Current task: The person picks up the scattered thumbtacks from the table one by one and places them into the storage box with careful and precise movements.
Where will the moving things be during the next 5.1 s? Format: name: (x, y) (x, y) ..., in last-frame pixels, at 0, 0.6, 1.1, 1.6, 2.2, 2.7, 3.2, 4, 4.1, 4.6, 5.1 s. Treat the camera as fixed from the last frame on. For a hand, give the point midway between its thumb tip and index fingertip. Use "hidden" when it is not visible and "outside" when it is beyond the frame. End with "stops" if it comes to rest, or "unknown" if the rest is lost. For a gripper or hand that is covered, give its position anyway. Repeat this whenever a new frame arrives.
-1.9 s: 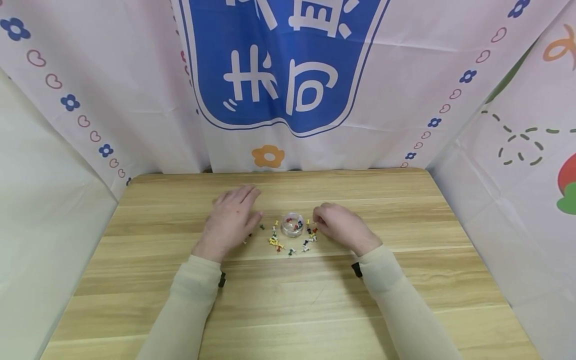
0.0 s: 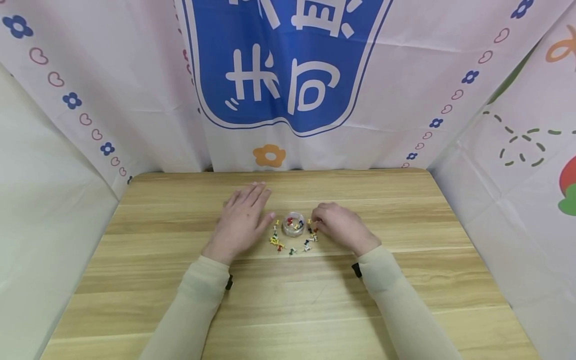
right hand: (306, 225) (305, 231) (305, 229) (301, 223) (293, 224) (296, 221) (302, 221) (306, 228) (306, 228) (307, 226) (300, 224)

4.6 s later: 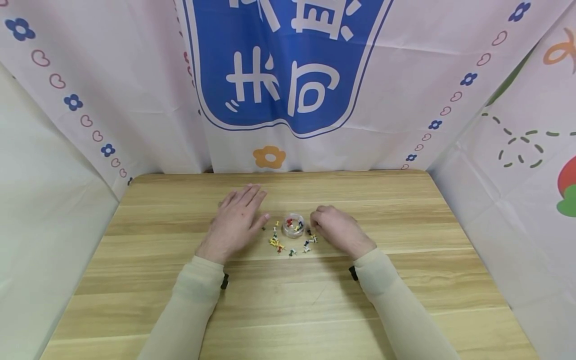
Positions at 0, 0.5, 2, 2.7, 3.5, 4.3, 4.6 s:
yellow thumbtack: hidden hidden (249, 229) (250, 228) (271, 223) (292, 224) (294, 225)
left hand: (259, 203) (254, 201) (244, 227) (241, 232) (261, 226) (279, 225) (281, 225)
right hand: (307, 227) (300, 225) (289, 213) (289, 213) (296, 206) (310, 197) (314, 195)

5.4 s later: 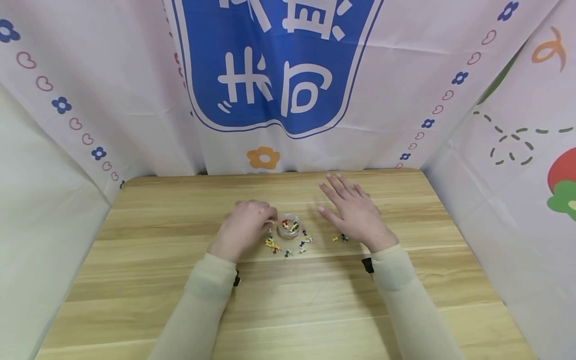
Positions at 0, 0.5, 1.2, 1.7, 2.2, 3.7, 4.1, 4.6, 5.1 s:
green thumbtack: hidden hidden (258, 226) (264, 221) (286, 220) (293, 228) stops
blue thumbtack: (343, 236) (343, 236) (343, 236) (343, 236) (343, 236) (344, 232) (342, 230) (336, 224) (312, 229)
left hand: (266, 223) (256, 221) (249, 229) (258, 224) (277, 221) (286, 224) (285, 221) (276, 213) (263, 206)

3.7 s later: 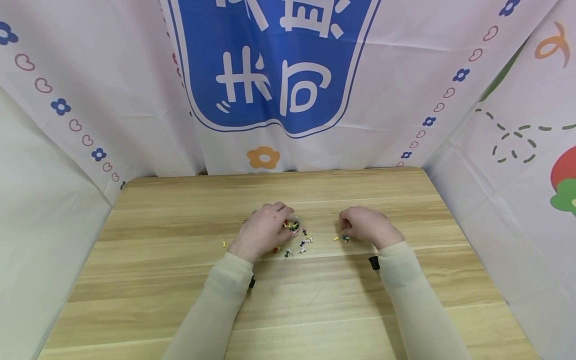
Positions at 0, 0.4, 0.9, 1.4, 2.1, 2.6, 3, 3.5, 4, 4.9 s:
blue thumbtack: (344, 232) (342, 230) (336, 224) (311, 229) (288, 240) stops
white thumbtack: (310, 239) (310, 239) (310, 239) (310, 239) (311, 238) (311, 235) (300, 224) (296, 222) hidden hidden
left hand: (286, 224) (285, 221) (276, 213) (262, 206) (256, 204) (256, 204) (253, 194) (250, 179) (259, 184) (262, 188)
right hand: (336, 232) (337, 232) (330, 228) (308, 219) (305, 239) (306, 237) (294, 226) (289, 224) (303, 231) (302, 236)

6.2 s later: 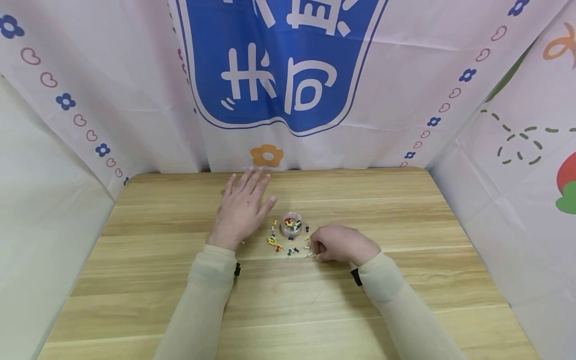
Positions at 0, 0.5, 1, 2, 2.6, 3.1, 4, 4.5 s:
yellow thumbtack: (275, 222) (275, 222) (275, 222) (276, 220) (277, 221) (275, 219) (291, 220) hidden
right hand: (310, 257) (306, 245) (289, 225) (305, 204) (312, 200) unknown

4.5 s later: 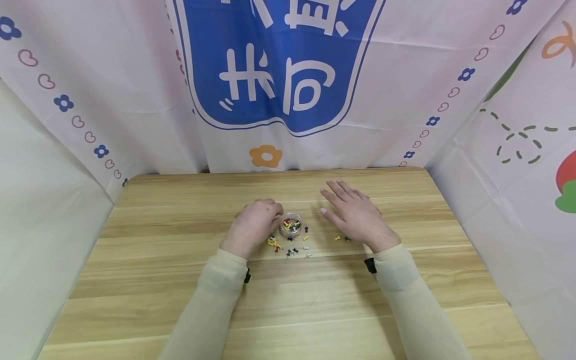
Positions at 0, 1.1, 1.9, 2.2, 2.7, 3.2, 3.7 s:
white thumbtack: hidden (272, 228) (281, 222) (284, 219) (291, 221) hidden hidden
left hand: (275, 219) (265, 231) unknown

